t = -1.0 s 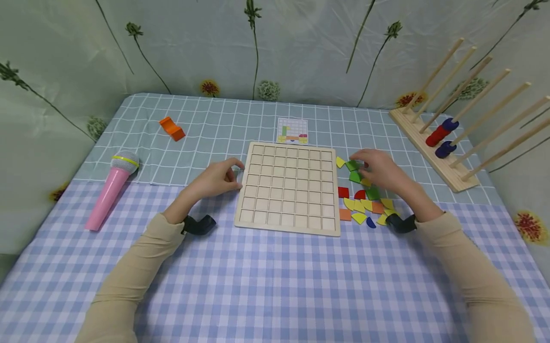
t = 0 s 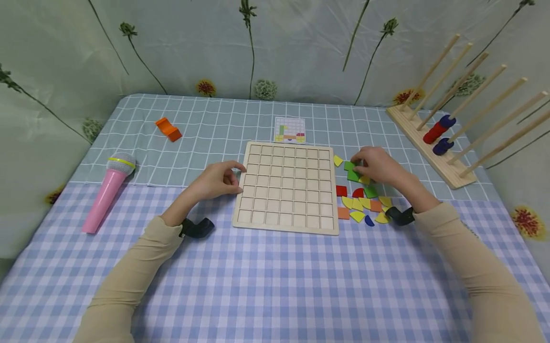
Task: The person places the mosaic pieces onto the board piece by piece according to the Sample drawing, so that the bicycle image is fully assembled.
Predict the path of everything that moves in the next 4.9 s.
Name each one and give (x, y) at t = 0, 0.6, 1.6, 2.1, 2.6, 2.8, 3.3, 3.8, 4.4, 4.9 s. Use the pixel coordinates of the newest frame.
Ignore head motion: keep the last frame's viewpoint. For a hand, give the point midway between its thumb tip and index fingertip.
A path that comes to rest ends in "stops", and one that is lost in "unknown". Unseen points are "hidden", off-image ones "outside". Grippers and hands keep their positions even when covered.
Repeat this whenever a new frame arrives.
green square mosaic tile: (350, 166) (349, 166) (329, 165) (301, 166) (280, 168) (274, 169) (267, 170) stops
right hand: (351, 166) (349, 167) (328, 166) (299, 167) (277, 169) (272, 169) (263, 171) (269, 171) (313, 169) (345, 173)

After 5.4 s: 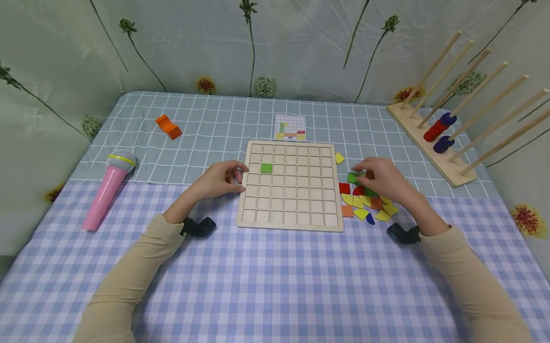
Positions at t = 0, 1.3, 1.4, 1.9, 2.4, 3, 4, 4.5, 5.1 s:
green square mosaic tile: (352, 178) (314, 174) (307, 176) (287, 177) (273, 179) (264, 180) stops
right hand: (353, 176) (311, 175) (305, 176) (284, 176) (271, 180) (260, 180) (314, 179) (348, 180) (370, 187)

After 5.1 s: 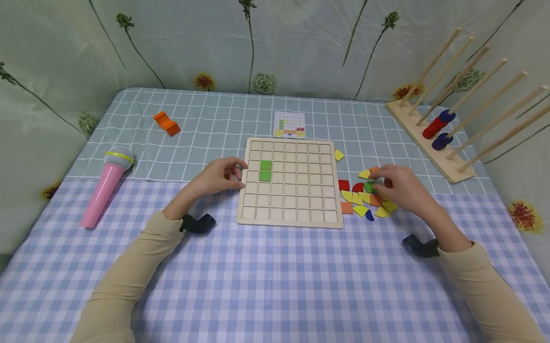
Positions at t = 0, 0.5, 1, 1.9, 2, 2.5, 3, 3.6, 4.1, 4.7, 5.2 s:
green square mosaic tile: (370, 188) (370, 187) (366, 183) (320, 182) (315, 182) (288, 185) (272, 187) (264, 189) stops
right hand: (369, 184) (370, 189) (366, 188) (319, 184) (313, 184) (287, 187) (273, 190) (263, 192) (260, 192) (277, 183) (309, 175)

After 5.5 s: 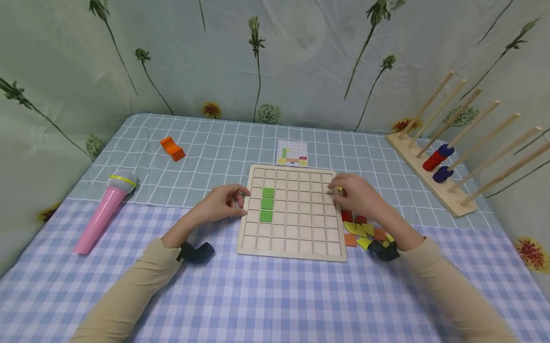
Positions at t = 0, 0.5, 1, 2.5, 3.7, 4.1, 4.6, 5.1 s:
yellow trapezoid mosaic tile: (341, 185) (342, 186) (343, 189) (310, 190) (281, 189) stops
right hand: (328, 194) (338, 187) (340, 190) (308, 192) (278, 192) (275, 192) (280, 193) (298, 194)

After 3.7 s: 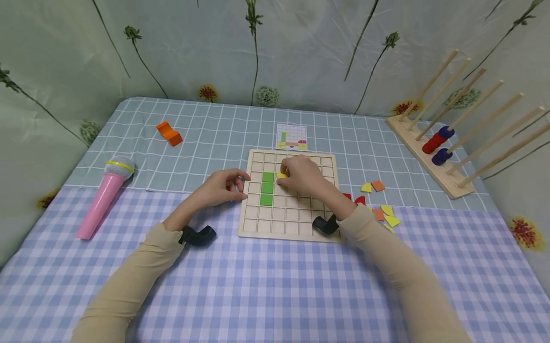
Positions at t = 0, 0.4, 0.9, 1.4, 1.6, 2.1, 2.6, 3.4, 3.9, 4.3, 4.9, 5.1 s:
yellow trapezoid mosaic tile: (367, 188) (367, 188) (367, 188) (367, 188) (367, 187) (367, 187) (367, 186) (348, 187) (321, 193) (297, 197) (268, 205) (261, 207)
right hand: (278, 179) (275, 179) (280, 179) (298, 180) (320, 182) (360, 183) (364, 187) (348, 189) (320, 195) (295, 200) (266, 207) (260, 208)

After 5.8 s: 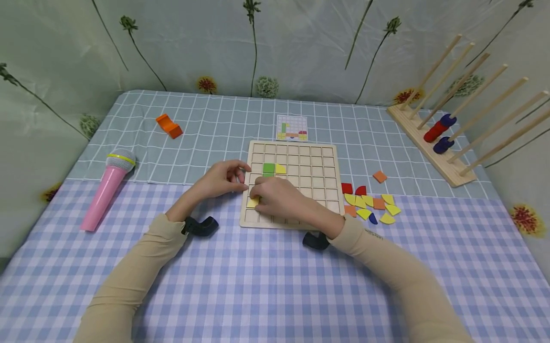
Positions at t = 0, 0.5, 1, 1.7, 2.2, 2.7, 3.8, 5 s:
yellow mosaic tile: (360, 202) (360, 202) (360, 202) (360, 202) (360, 202) (360, 202) (360, 200) (283, 200)
right hand: (252, 204) (252, 204) (269, 204) (319, 202) (355, 203) (368, 202) (354, 200) (277, 201)

